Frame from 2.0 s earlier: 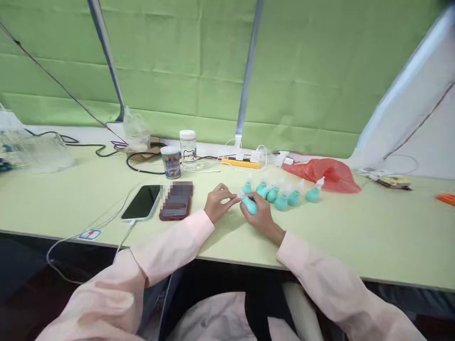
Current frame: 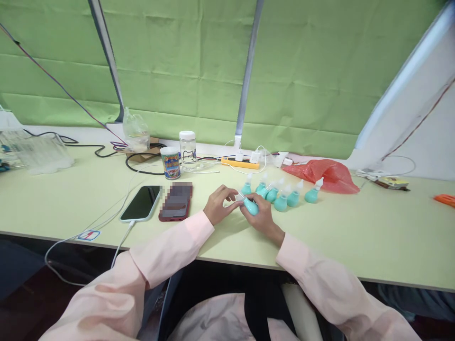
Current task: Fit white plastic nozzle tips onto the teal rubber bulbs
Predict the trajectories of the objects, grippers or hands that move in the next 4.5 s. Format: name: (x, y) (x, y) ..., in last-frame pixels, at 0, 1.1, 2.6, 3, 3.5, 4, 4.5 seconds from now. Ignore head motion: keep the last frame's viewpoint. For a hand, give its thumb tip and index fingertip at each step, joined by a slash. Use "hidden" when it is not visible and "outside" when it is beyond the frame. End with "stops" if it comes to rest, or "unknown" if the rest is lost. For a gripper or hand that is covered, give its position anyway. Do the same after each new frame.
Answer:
teal rubber bulb: (251, 207) (253, 205) (244, 215) (244, 215) (244, 214) (248, 212) (241, 210)
white plastic nozzle tip: (240, 198) (244, 195) (234, 210) (233, 211) (231, 210) (221, 188) (220, 203)
left hand: (243, 204)/(239, 197) (235, 197)/(236, 199) (239, 200)/(227, 213) (240, 198)/(228, 212) (242, 200)/(229, 211) (222, 178)/(217, 194) (211, 196)/(209, 192)
right hand: (243, 206)/(244, 200) (246, 204)/(247, 197) (235, 218)/(238, 212) (235, 219)/(236, 212) (236, 218)/(235, 213) (240, 213)/(241, 208) (237, 212)/(237, 209)

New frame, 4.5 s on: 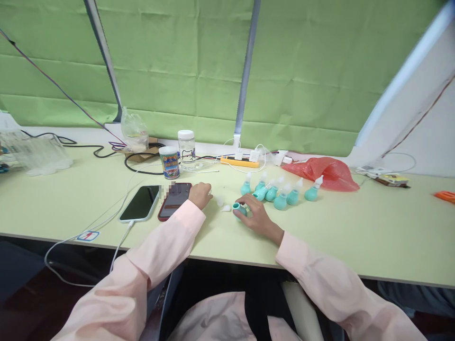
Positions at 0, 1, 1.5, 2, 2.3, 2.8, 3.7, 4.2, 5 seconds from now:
teal rubber bulb: (279, 202) (279, 202) (279, 202) (278, 203) (279, 199) (258, 211) (237, 203) (230, 187) (227, 183)
white plastic nozzle tip: (286, 189) (286, 189) (286, 189) (278, 194) (273, 197) (265, 202) (248, 202) (237, 181) (235, 175)
left hand: (211, 195)/(209, 192) (231, 192)/(230, 192) (233, 192)/(230, 193) (235, 187)/(231, 189) (241, 176)/(240, 175) (272, 212)/(264, 205) (251, 209)/(243, 207) (241, 185)/(239, 183) (237, 181)/(236, 172)
right hand: (237, 211)/(237, 207) (240, 206)/(241, 204) (250, 197)/(252, 187) (283, 187)/(278, 184) (286, 179)/(279, 176) (271, 192)/(274, 195) (253, 190)/(261, 205) (236, 217)/(245, 224) (231, 220)/(226, 212)

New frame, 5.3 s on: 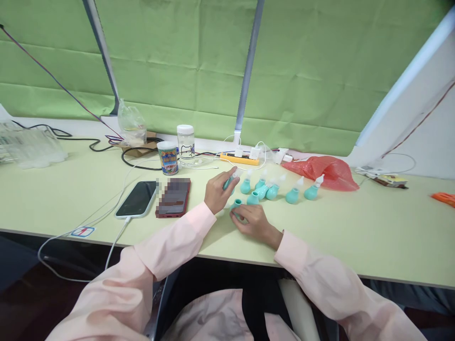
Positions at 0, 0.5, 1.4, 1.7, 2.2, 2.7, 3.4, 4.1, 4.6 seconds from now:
teal rubber bulb: (227, 183) (248, 199) (246, 220) (257, 203) (253, 202) (251, 207) stops
white plastic nozzle tip: (235, 174) (250, 188) (233, 202) (230, 186) (233, 181) (234, 181) (246, 190) stops
left hand: (238, 180)/(238, 169) (251, 193)/(250, 181) (246, 185)/(234, 203) (234, 170)/(230, 188) (236, 178)/(233, 177) (241, 185)/(239, 176) (248, 193)/(250, 186) (244, 190)/(245, 191) (241, 193)/(240, 195)
right hand: (235, 215)/(232, 214) (243, 205)/(249, 192) (237, 220)/(238, 217) (247, 204)/(249, 198) (251, 197)/(248, 195) (250, 203)/(256, 206) (250, 196)/(249, 189) (251, 197)/(249, 191) (249, 199)/(247, 194)

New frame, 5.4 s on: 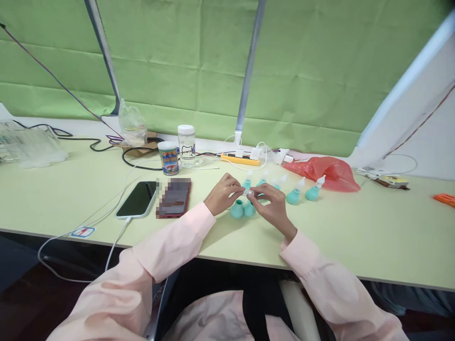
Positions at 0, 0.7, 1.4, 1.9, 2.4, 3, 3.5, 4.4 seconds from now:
teal rubber bulb: (274, 192) (274, 192) (274, 192) hidden hidden (266, 193) (254, 206) (249, 217)
white plastic nozzle tip: (282, 179) (282, 179) (282, 179) (282, 179) hidden hidden (247, 190) (240, 203)
left hand: (244, 192)/(247, 192) (237, 184)/(238, 185) (228, 196)/(228, 199) (233, 189)/(237, 188) (237, 193)/(237, 192) (237, 194)/(236, 194) (244, 189)/(239, 195) (230, 194)/(227, 193)
right hand: (250, 196)/(248, 191) (252, 190)/(251, 188) (245, 196)/(244, 193) (252, 191)/(248, 191) (264, 185)/(266, 175) (261, 191)/(257, 193) (251, 211)/(250, 213) (244, 217)/(244, 220)

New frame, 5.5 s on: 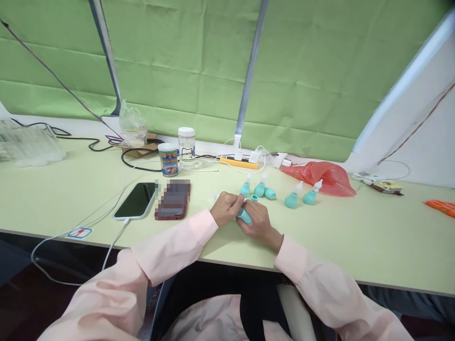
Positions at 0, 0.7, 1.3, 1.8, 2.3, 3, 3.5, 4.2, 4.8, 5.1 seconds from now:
teal rubber bulb: (245, 216) (276, 191) (263, 199) hidden hidden hidden hidden hidden hidden hidden
white plastic nozzle tip: (238, 207) (232, 187) (243, 191) (247, 196) (249, 197) (248, 196) (253, 190) (250, 195) (250, 194) hidden
left hand: (244, 196)/(233, 211) (230, 176)/(231, 189) (246, 196)/(245, 191) (248, 200)/(251, 194) (244, 198)/(246, 198) (240, 195)/(242, 197) (237, 191)/(237, 191) (234, 196)/(233, 197) (242, 202)/(247, 196) (243, 204)/(244, 201)
right hand: (240, 215)/(240, 216) (271, 186)/(270, 187) (264, 189)/(266, 182) (250, 200)/(248, 194) (248, 201)/(248, 195) (248, 201)/(249, 195) (254, 193)/(253, 188) (248, 196)/(248, 192) (249, 195)/(250, 192) (255, 191)/(256, 192)

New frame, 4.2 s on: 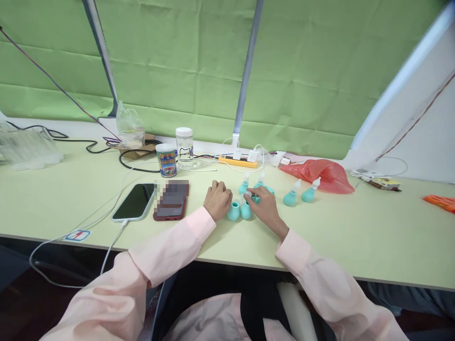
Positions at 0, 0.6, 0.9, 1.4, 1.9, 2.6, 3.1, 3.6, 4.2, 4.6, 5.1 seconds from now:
teal rubber bulb: (289, 199) (289, 199) (289, 199) (289, 199) (284, 181) (250, 211) (248, 213) (251, 211) (255, 214) stops
white plastic nozzle tip: (296, 186) (296, 186) (296, 186) (298, 180) (299, 175) (250, 202) (246, 203) (248, 204) (251, 204) stops
left hand: (232, 195)/(231, 196) (240, 201)/(245, 195) (241, 203)/(242, 201) (238, 198)/(236, 199) (239, 198)/(237, 197) (245, 203)/(238, 210) (244, 197)/(241, 210) (234, 191)/(227, 197) (250, 212)/(247, 209) (250, 209)/(249, 210) (250, 208)/(249, 210)
right hand: (247, 195)/(246, 191) (247, 194)/(248, 191) (253, 190)/(255, 191) (284, 187)/(297, 174) (292, 179)/(287, 171) (245, 210)/(243, 211) (242, 212)/(243, 215) (244, 210)/(238, 205) (249, 214)/(252, 201) stops

